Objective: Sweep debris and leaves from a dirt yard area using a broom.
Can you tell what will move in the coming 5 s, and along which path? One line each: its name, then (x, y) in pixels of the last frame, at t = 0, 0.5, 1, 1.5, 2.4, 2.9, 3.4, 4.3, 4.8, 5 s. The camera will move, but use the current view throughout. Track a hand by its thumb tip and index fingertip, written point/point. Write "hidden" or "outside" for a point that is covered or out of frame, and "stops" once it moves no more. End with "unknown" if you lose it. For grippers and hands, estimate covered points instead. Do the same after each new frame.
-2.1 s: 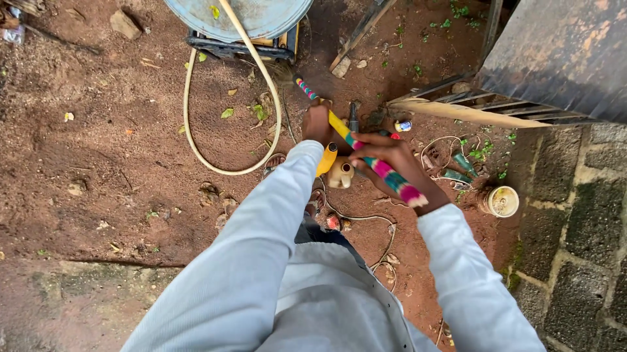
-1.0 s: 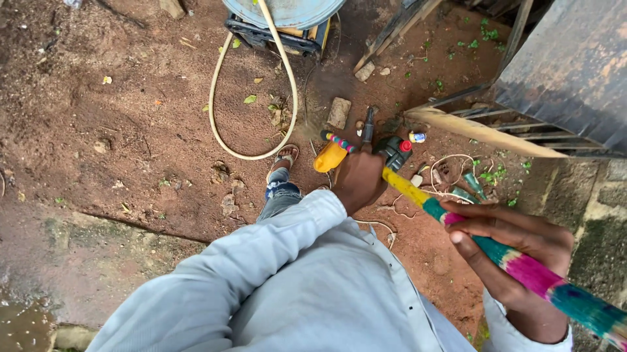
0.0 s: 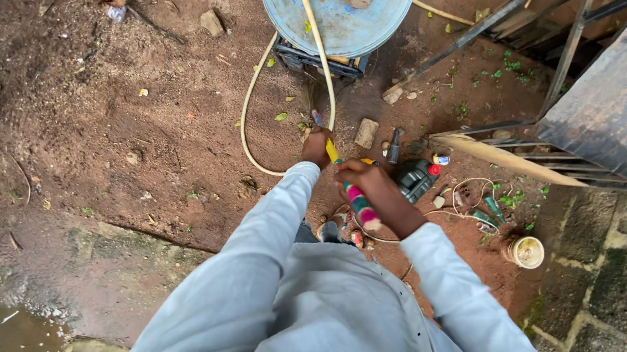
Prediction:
broom with multicolored striped handle: (333, 154) (292, 157) (282, 155) (332, 196) (443, 254) (406, 236) (404, 265) (359, 292) (344, 339) (351, 338)
left hand: (332, 147)/(334, 140) (295, 150)/(294, 144) (288, 147)/(290, 135) (319, 193)/(320, 181) (414, 235)/(423, 223) (384, 224)/(386, 214) (387, 243)/(388, 234) (344, 265)/(346, 255) (330, 306)/(329, 296) (350, 312)/(350, 302)
right hand: (339, 190)/(336, 180) (295, 193)/(287, 180) (278, 199)/(269, 182) (365, 238)/(359, 230) (472, 296)/(468, 284) (427, 267)/(419, 259) (425, 312)/(417, 302) (367, 349)/(357, 340) outside outside

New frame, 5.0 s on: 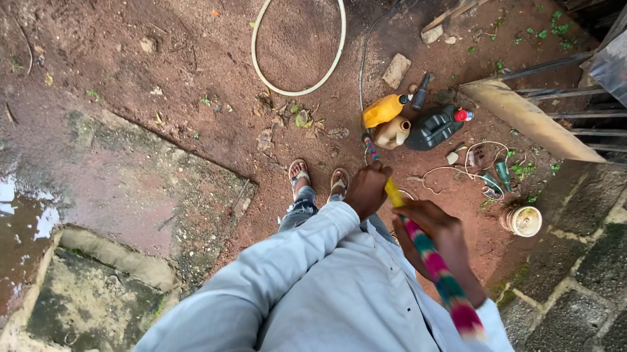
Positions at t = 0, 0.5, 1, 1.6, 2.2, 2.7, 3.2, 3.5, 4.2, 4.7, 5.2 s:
broom with multicolored striped handle: (393, 193) (416, 200) (431, 226) (400, 257) (361, 242) (353, 202) (392, 142) (401, 128) (362, 140) (357, 147) (320, 117)
left hand: (384, 186)/(386, 176) (400, 188)/(402, 180) (401, 207)/(403, 197) (383, 238)/(384, 229) (353, 218)/(354, 208) (344, 185)/(341, 179) (374, 137)/(369, 133) (384, 127)/(380, 123) (348, 149)/(344, 147) (347, 154)/(343, 153) (305, 121)/(303, 117)
right hand: (397, 219)/(395, 210) (431, 234)/(431, 224) (456, 268)/(455, 258) (411, 293)/(411, 285) (366, 282)/(363, 275) (366, 241)/(362, 234) (418, 156)/(415, 151) (428, 136)/(425, 128) (386, 137)/(387, 134) (375, 143)/(373, 141) (335, 129)/(328, 125)

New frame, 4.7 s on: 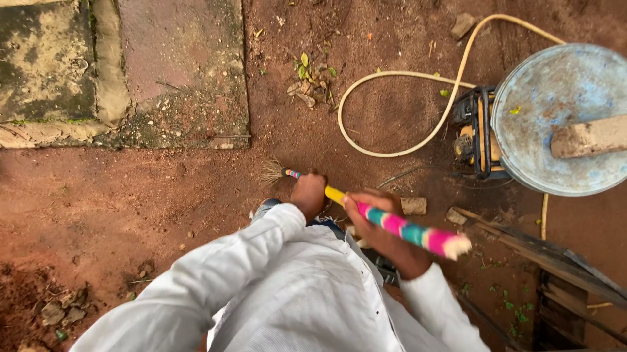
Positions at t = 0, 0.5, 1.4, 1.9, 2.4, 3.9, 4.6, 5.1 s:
broom with multicolored striped handle: (334, 195) (340, 147) (319, 26) (349, 29) (378, 27) outside outside outside
left hand: (323, 194)/(322, 190) (329, 142)/(331, 138) (323, 43)/(329, 36) (349, 59)/(353, 54) (359, 62)/(362, 61) outside outside outside
right hand: (347, 202)/(347, 199) (339, 157)/(338, 150) (297, 11)/(300, 2) outside outside outside outside outside

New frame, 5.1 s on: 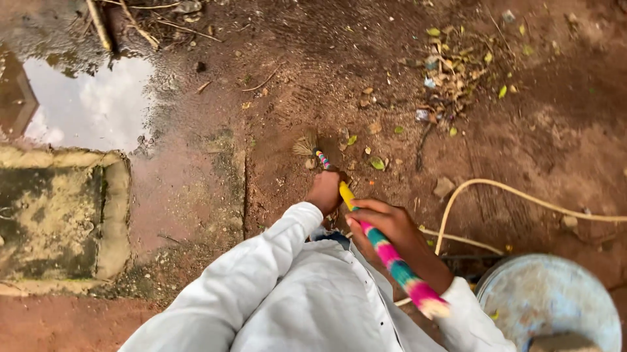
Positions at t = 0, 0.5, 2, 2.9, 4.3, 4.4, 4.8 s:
broom with multicolored striped handle: (347, 196) (291, 137) outside outside outside outside outside
left hand: (342, 185)/(342, 184) (285, 133)/(286, 131) outside outside outside outside (376, 2)/(381, 1)
right hand: (352, 223)/(349, 217) (302, 149)/(297, 141) outside outside outside outside outside

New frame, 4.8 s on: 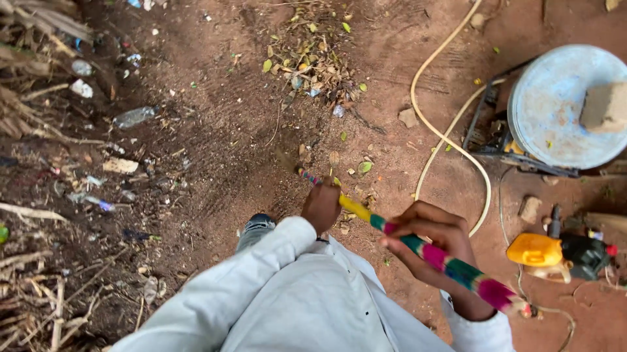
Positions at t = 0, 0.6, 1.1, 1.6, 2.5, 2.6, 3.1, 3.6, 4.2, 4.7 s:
broom with multicolored striped handle: (355, 208) (329, 193) (297, 191) (312, 215) (352, 292) (350, 281) (377, 308) (381, 311) (398, 332) (397, 318)
left hand: (337, 204)/(336, 199) (322, 194)/(325, 191) (296, 198)/(307, 189) (306, 209)/(317, 201) (336, 282)/(341, 283) (337, 276)/(338, 276) (361, 293)/(373, 295) (361, 287)/(369, 282) (379, 308)/(380, 307) (371, 291)/(379, 288)
right hand: (382, 242)/(389, 233) (346, 187)/(346, 178) (281, 185)/(286, 185) (301, 253)/(304, 237) (351, 327)/(355, 319) (349, 318)/(355, 309) (367, 350)/(370, 350) outside outside outside

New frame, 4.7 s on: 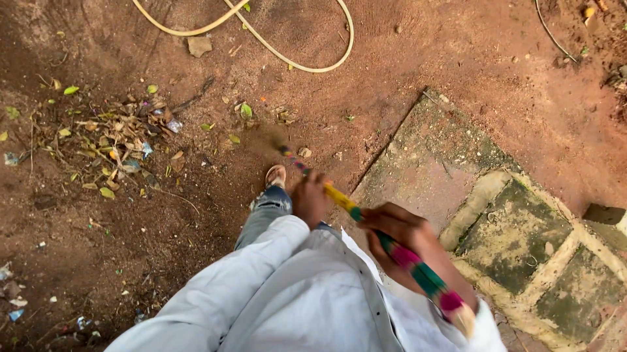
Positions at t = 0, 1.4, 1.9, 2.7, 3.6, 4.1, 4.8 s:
broom with multicolored striped handle: (339, 198) (404, 168) (412, 149) (332, 114) (241, 114) (225, 107) (286, 52)
left hand: (327, 191)/(327, 183) (389, 166)/(392, 160) (395, 149)/(393, 145) (337, 124)/(340, 124) (250, 121)/(244, 115) (238, 113)/(232, 110) (286, 69)/(283, 66)
right hand: (366, 235)/(357, 224) (434, 204)/(422, 190) (438, 165)/(439, 160) (339, 126)/(334, 119) (256, 125)/(241, 117) (220, 108)/(208, 102) (306, 39)/(296, 37)

